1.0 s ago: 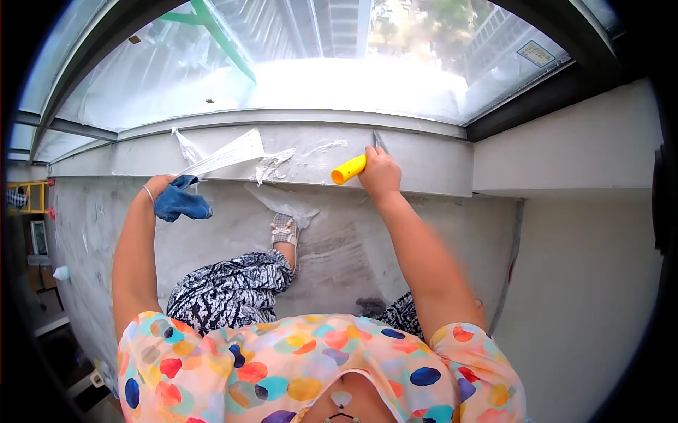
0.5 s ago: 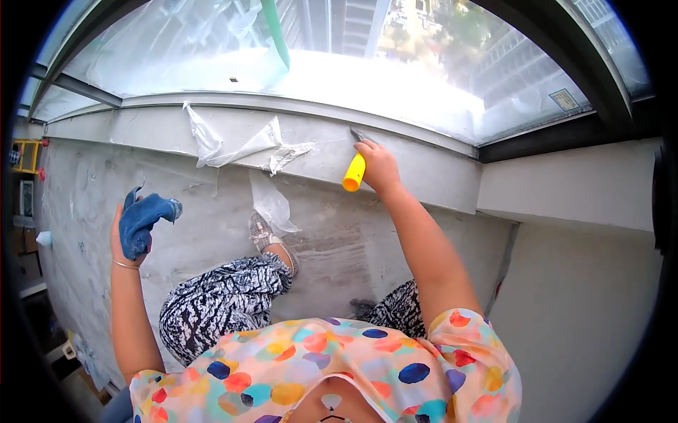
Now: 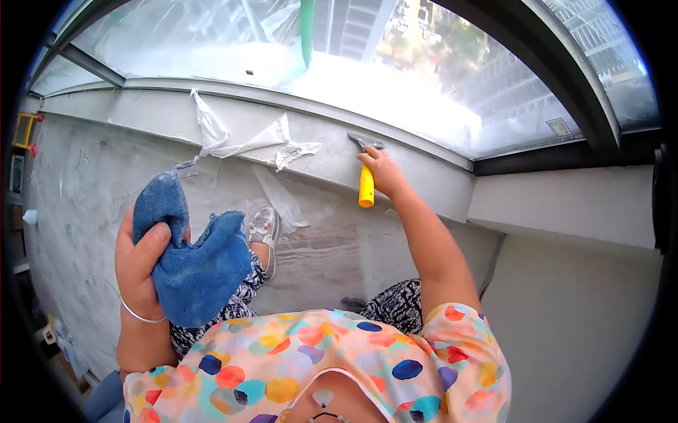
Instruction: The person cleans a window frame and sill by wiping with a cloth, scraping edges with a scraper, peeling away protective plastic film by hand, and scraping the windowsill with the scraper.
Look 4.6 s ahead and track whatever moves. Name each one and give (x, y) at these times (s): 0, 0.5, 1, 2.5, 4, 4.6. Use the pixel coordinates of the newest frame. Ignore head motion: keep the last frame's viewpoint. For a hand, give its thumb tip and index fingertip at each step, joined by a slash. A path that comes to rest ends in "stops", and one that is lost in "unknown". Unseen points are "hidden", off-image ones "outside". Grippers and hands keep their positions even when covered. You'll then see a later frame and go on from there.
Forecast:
yellow-handled scraper: (367, 169) (364, 175) (371, 162) (404, 168) (424, 177) (434, 179)
blue cloth: (191, 257) (173, 254) (169, 260) (204, 242) (234, 241) (259, 237)
left hand: (163, 227)/(171, 200) (147, 225)/(155, 200) (144, 249)/(147, 206) (176, 222)/(181, 178) (212, 218)/(214, 175) (241, 212)/(237, 181)
right hand: (370, 172)/(361, 157) (356, 189)/(376, 174) (366, 168)/(368, 164) (398, 165)/(401, 168) (419, 174)/(420, 179) (430, 178)/(430, 184)

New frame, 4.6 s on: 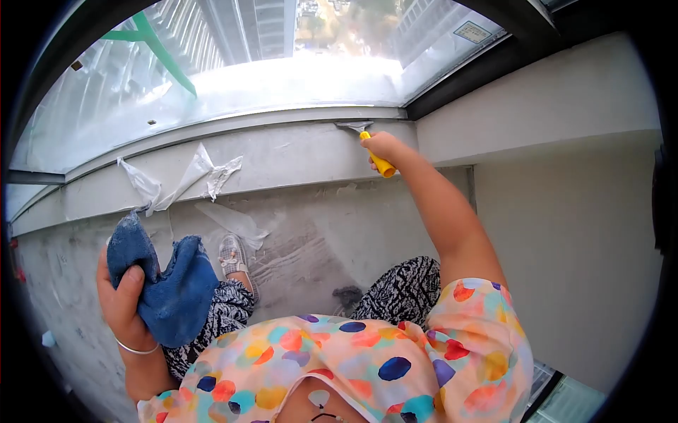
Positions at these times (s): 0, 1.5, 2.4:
yellow-handled scraper: (368, 143) (387, 149) (321, 150)
blue cloth: (164, 283) (250, 180) (294, 178)
left hand: (133, 269)/(132, 240) (250, 183)/(254, 171) (294, 185)/(300, 174)
right hand: (363, 143)/(367, 149) (379, 153)/(400, 143) (310, 157)/(335, 145)

